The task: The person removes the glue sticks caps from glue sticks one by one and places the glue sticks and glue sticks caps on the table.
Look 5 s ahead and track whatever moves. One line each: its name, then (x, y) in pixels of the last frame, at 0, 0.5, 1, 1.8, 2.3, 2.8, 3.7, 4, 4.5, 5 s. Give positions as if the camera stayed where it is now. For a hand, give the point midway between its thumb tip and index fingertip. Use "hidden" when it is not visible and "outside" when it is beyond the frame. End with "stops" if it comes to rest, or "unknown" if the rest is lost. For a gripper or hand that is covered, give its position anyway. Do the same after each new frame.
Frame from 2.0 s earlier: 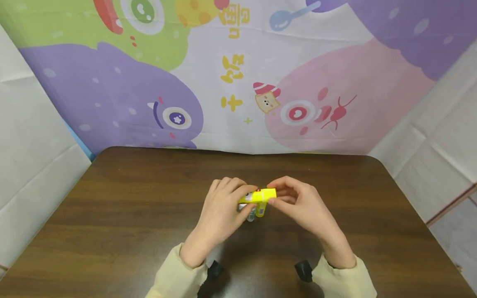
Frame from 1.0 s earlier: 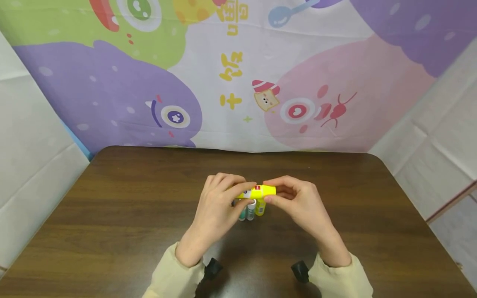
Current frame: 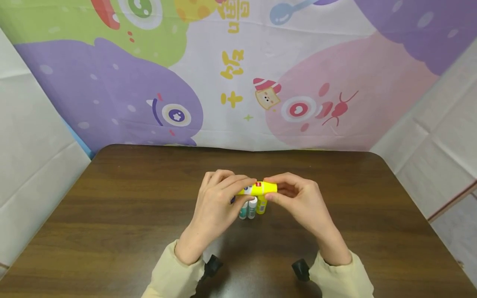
yellow glue stick: (247, 190) (247, 190) (246, 191) (245, 191) (244, 191) (244, 191) (241, 185) (237, 183) (231, 179) (220, 174)
yellow glue stick cap: (271, 188) (270, 188) (270, 188) (270, 189) (270, 189) (270, 189) (275, 185) (276, 185) (277, 183) (278, 177)
left hand: (252, 188) (252, 188) (251, 189) (250, 189) (249, 189) (250, 189) (243, 184) (239, 182) (231, 177) (221, 168)
right hand: (262, 187) (262, 188) (262, 188) (261, 188) (260, 188) (261, 188) (267, 185) (268, 184) (269, 183) (270, 175)

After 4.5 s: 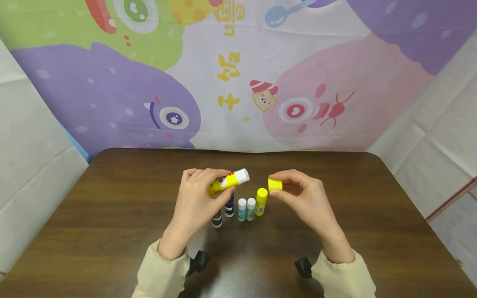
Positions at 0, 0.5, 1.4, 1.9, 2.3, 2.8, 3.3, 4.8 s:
yellow glue stick: (229, 181) (217, 176) (211, 175) (209, 180) (209, 183) (209, 187) stops
yellow glue stick cap: (275, 185) (275, 178) (277, 180) (278, 184) (278, 188) (278, 192) (279, 195) (280, 198)
left hand: (229, 179) (218, 170) (211, 176) (208, 179) (208, 182) (208, 184) stops
right hand: (267, 184) (267, 177) (272, 178) (273, 180) (273, 185) (272, 188) (273, 192) (270, 192)

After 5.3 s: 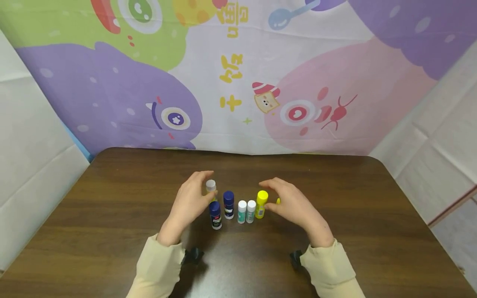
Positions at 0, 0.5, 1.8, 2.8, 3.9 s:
yellow glue stick: (261, 209) (261, 209) (245, 191) (240, 189) (240, 189)
left hand: (214, 180) (224, 183) (243, 189) (240, 188) (238, 188)

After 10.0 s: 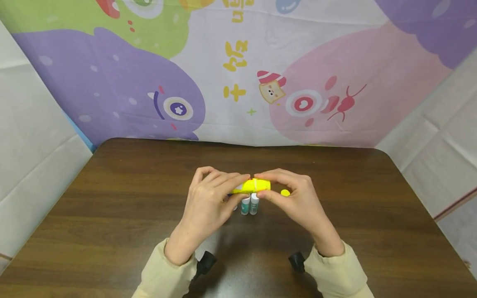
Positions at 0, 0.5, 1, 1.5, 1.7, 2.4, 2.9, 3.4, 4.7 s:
yellow glue stick: (241, 187) (242, 187) (240, 186) (239, 187) (239, 187) (222, 175) (210, 170) (203, 170) (200, 185)
yellow glue stick cap: (264, 185) (264, 185) (264, 186) (264, 185) (264, 185) (274, 178) (283, 172) (291, 168) (298, 197)
left hand: (245, 184) (245, 186) (244, 186) (244, 186) (243, 186) (225, 173) (211, 169) (203, 170) (200, 182)
right hand: (254, 186) (253, 187) (254, 186) (254, 187) (255, 187) (264, 179) (273, 173) (281, 168) (292, 194)

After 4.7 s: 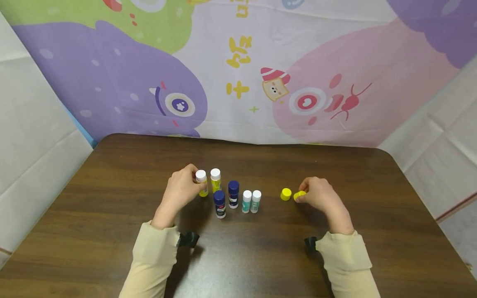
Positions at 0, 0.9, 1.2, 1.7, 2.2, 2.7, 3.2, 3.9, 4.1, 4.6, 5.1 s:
left hand: (201, 179) (201, 181) (201, 181) (201, 180) (203, 173) (211, 173) (221, 177) (235, 183) (238, 186) (245, 191) (246, 190)
right hand: (293, 194) (293, 197) (294, 198) (292, 196) (278, 187) (262, 187) (257, 189) (253, 191) (252, 193) (252, 195) (257, 191)

